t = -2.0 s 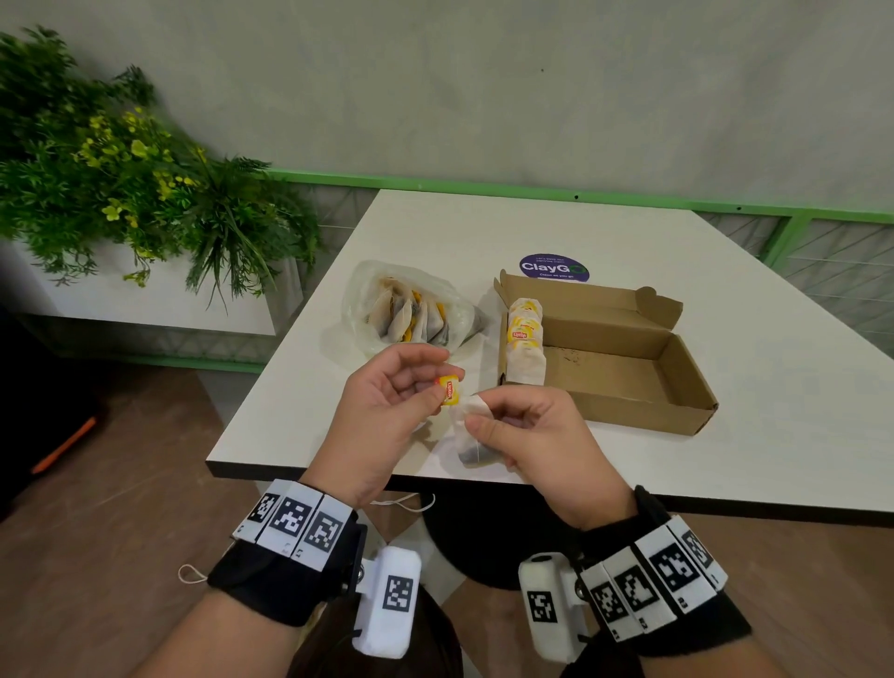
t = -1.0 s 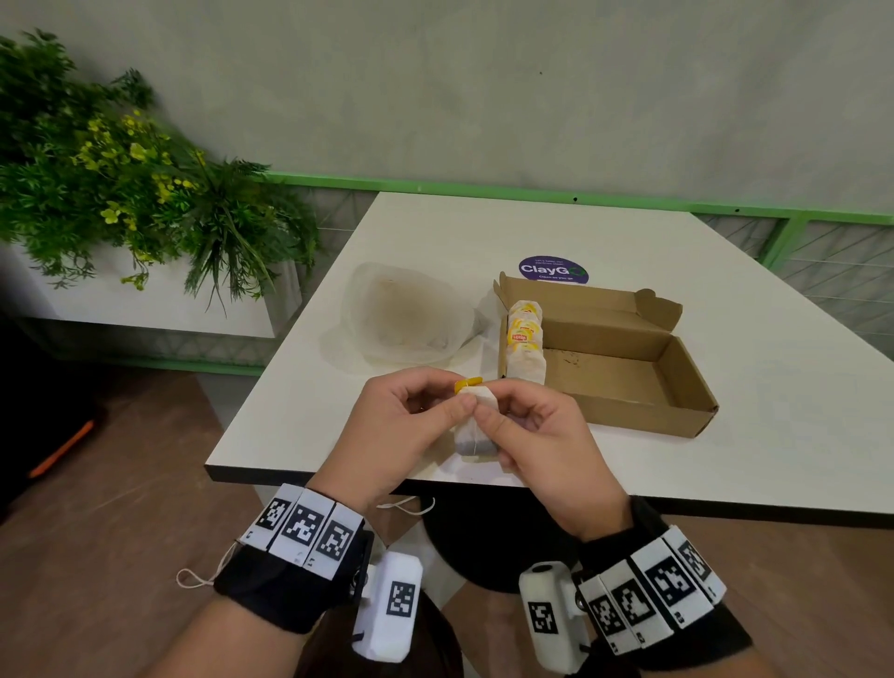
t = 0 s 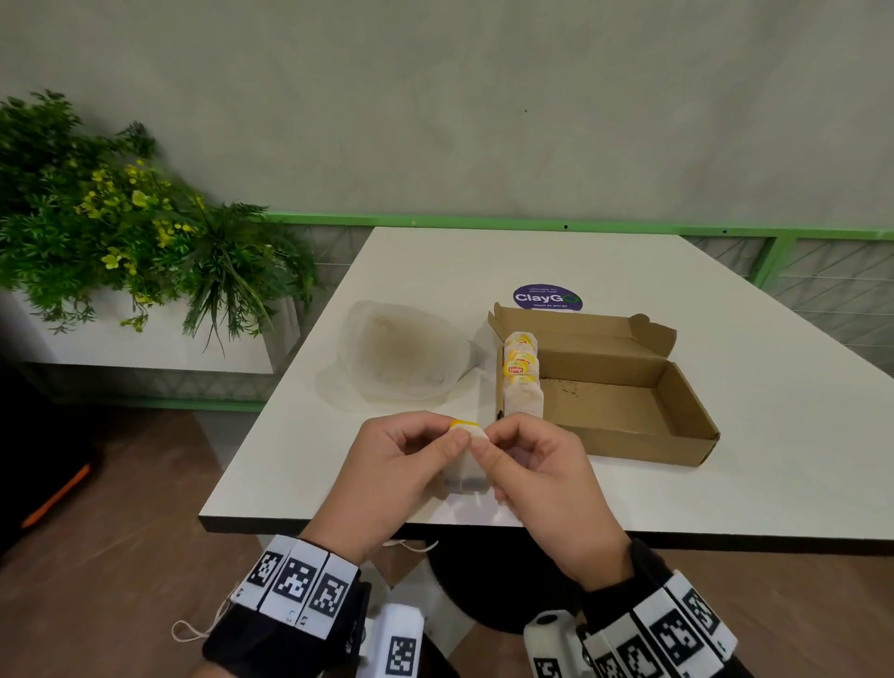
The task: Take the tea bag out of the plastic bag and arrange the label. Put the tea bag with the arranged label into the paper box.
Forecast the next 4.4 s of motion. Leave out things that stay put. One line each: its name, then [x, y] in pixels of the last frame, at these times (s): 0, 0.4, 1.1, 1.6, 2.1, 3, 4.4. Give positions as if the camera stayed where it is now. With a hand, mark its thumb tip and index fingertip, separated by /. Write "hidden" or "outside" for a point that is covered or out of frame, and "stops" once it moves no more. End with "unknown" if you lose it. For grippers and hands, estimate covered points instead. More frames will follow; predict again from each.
white tea bag with yellow label: [467, 453] [473, 441] [470, 451] [471, 452] [471, 446] [529, 398] [521, 400]
left hand: [459, 434]/[470, 430] [463, 431]/[467, 424] [471, 439]/[485, 439] [470, 443]/[482, 430] [466, 441]/[480, 428] [521, 419]/[512, 392] [515, 405]/[494, 423]
right hand: [477, 444]/[479, 450] [480, 437]/[484, 450] [476, 456]/[467, 456] [480, 442]/[481, 433] [472, 444]/[470, 441] [527, 400]/[540, 399] [520, 392]/[529, 389]

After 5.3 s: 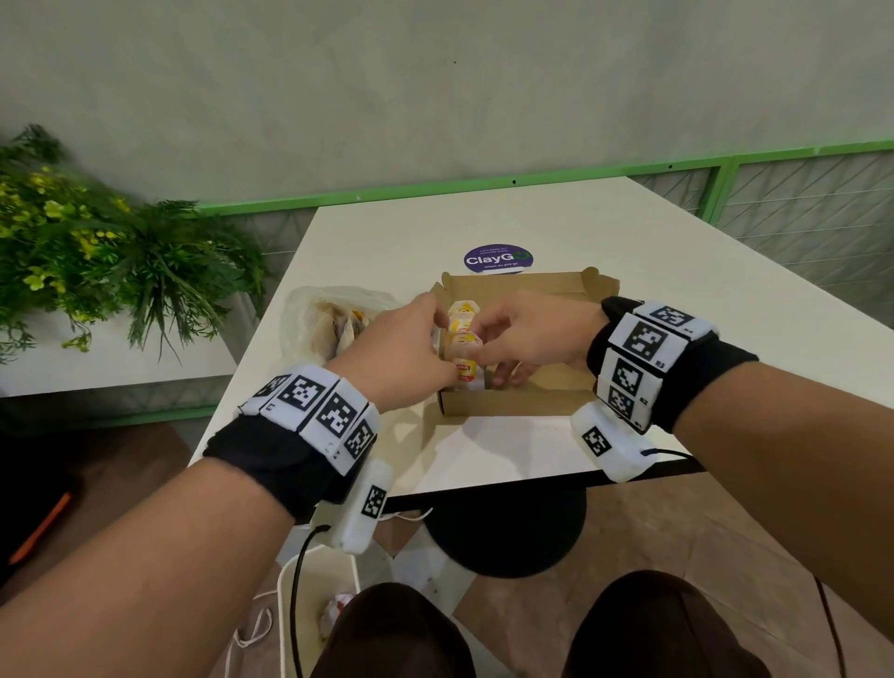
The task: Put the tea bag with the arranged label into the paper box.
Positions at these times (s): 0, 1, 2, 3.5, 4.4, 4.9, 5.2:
left hand: [467, 369]/[448, 329] [467, 383]/[456, 387] [456, 379]/[441, 394] [449, 356]/[442, 354] [449, 358]/[465, 362] [456, 354]/[462, 364] [451, 350]/[458, 360]
right hand: [459, 353]/[465, 355] [501, 354]/[498, 352] [468, 351]/[470, 348] [487, 372]/[488, 353] [465, 386]/[473, 383] stops

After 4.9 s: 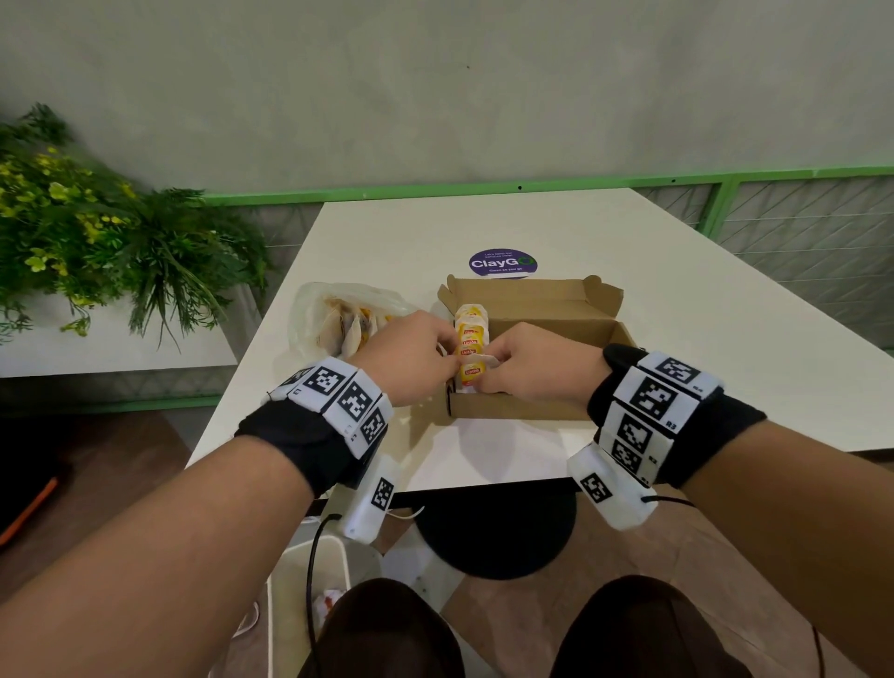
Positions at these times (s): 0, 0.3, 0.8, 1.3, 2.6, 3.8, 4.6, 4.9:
clear plastic bag of tea bags: [349, 323] [349, 323] [349, 323] [349, 323] [349, 323] [349, 323] [349, 323] [325, 323]
left hand: [463, 355]/[468, 365] [458, 351]/[463, 362] [445, 340]/[448, 330] [457, 342]/[464, 354] [453, 355]/[444, 379] [450, 346]/[446, 364] [324, 301]/[279, 268] [331, 336]/[322, 336]
right hand: [466, 380]/[470, 387] [469, 384]/[472, 387] [480, 384]/[492, 365] [482, 376]/[481, 365] [489, 347]/[481, 340] [485, 331]/[483, 334] [473, 297]/[464, 283] [359, 341]/[335, 353]

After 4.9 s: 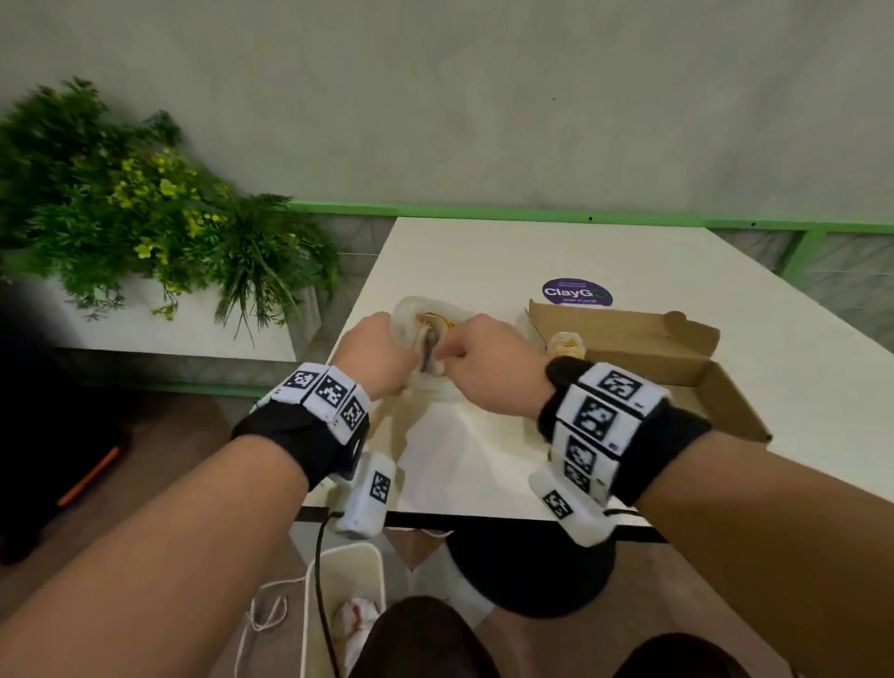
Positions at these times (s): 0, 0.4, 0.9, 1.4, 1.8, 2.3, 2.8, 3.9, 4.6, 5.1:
clear plastic bag of tea bags: [430, 340] [436, 333] [418, 369] [419, 361] [418, 355] [438, 349] [461, 332] stops
bunch of tea bags: hidden hidden hidden hidden hidden [437, 337] [463, 250] [455, 402] [506, 390] [506, 390]
white tea bag with yellow label: hidden hidden hidden hidden hidden hidden hidden [484, 410] [509, 421] [532, 420]
left hand: [424, 351]/[412, 350] [390, 359]/[406, 346] [389, 368]/[386, 350] [441, 391]/[393, 345] [438, 423]/[427, 366] [431, 383]/[399, 342] [438, 372]/[411, 332] [456, 424]/[453, 390] [525, 423]/[504, 458] [459, 424]/[451, 417]
right hand: [456, 361]/[430, 369] [414, 364]/[442, 358] [418, 382]/[437, 384] [425, 387]/[425, 360] [421, 381]/[424, 374] [449, 331]/[443, 311] [465, 249]/[469, 229] [483, 430]/[483, 363] [522, 435]/[526, 409] [544, 417]/[533, 411]

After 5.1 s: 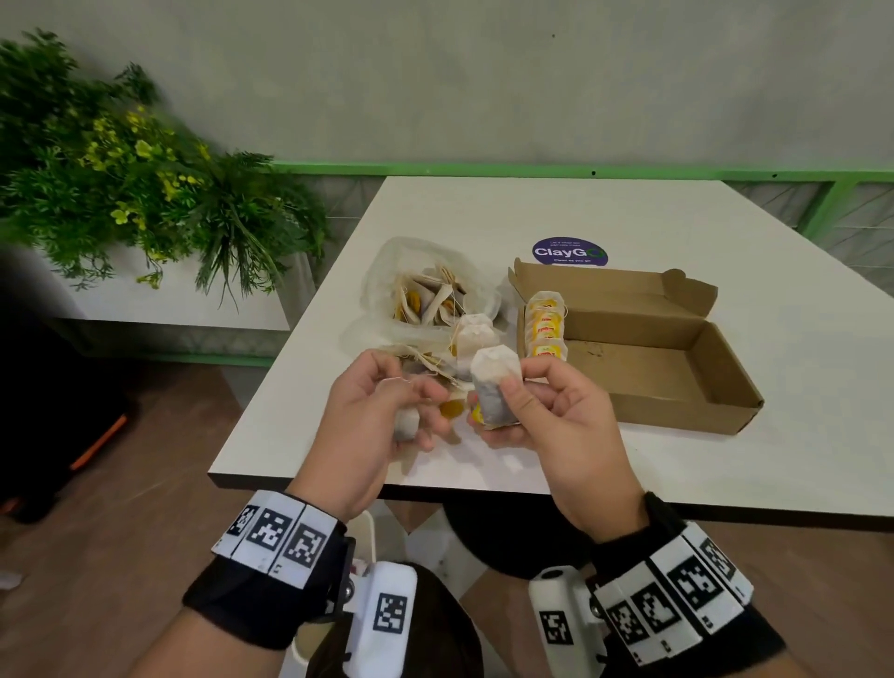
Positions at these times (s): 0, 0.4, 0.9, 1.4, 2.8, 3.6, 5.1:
white tea bag with yellow label: [496, 386] [485, 387] [533, 373] [540, 385] [559, 406] [566, 405] [537, 420]
white tea bag with yellow label: [405, 421] [432, 415] [431, 399] [468, 405] hidden hidden hidden
left hand: [419, 391]/[406, 383] [473, 411]/[483, 387] [423, 372]/[425, 373] [481, 412]/[500, 354] [500, 414]/[509, 399] [507, 425]/[513, 416] [459, 374]/[461, 368]
right hand: [508, 382]/[498, 377] [504, 382]/[482, 383] [549, 365]/[526, 378] [548, 371]/[543, 387] [562, 391]/[547, 398] [574, 384]/[567, 388] [530, 396]/[542, 401]

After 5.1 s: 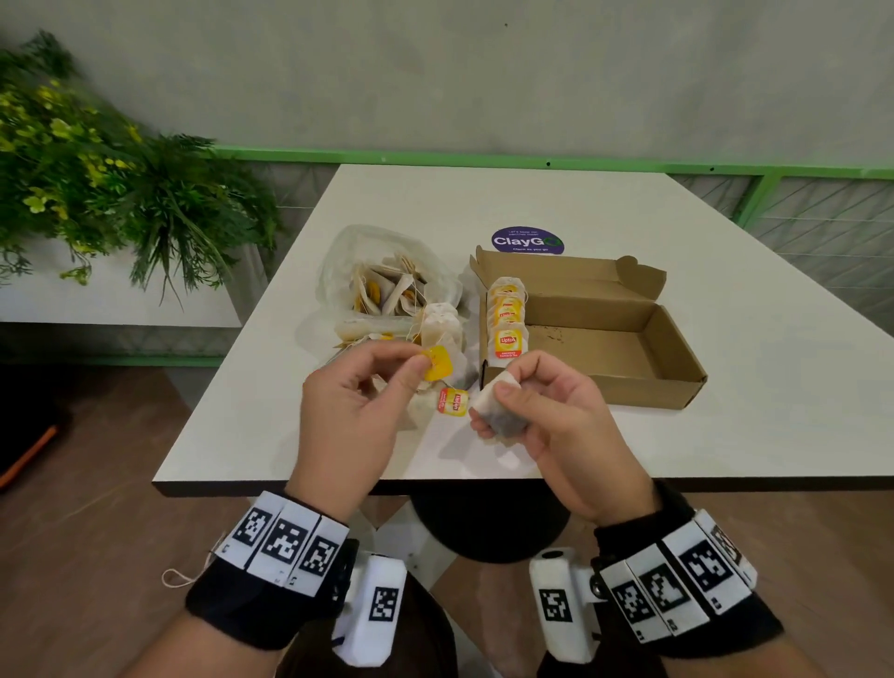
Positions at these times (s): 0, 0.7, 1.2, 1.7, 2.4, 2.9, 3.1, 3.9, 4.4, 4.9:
white tea bag with yellow label: [501, 405] [528, 329] [511, 374] [524, 368] [513, 476] [522, 483] [526, 489] [540, 497] [531, 494] [527, 482]
left hand: [422, 364]/[424, 357] [466, 401]/[472, 385] [459, 401]/[473, 371] [500, 479]/[518, 441] [492, 402]/[503, 368] [490, 412]/[497, 378] [492, 424]/[492, 384] [500, 441]/[504, 375] [449, 420]/[470, 403] [522, 451]/[537, 426]
right hand: [494, 382]/[506, 386] [538, 309]/[537, 314] [511, 368]/[512, 352] [527, 356]/[556, 332] [516, 468]/[522, 398] [518, 447]/[507, 412] [516, 464]/[506, 410] [524, 467]/[507, 421] [545, 477]/[526, 423] [540, 483]/[557, 397]

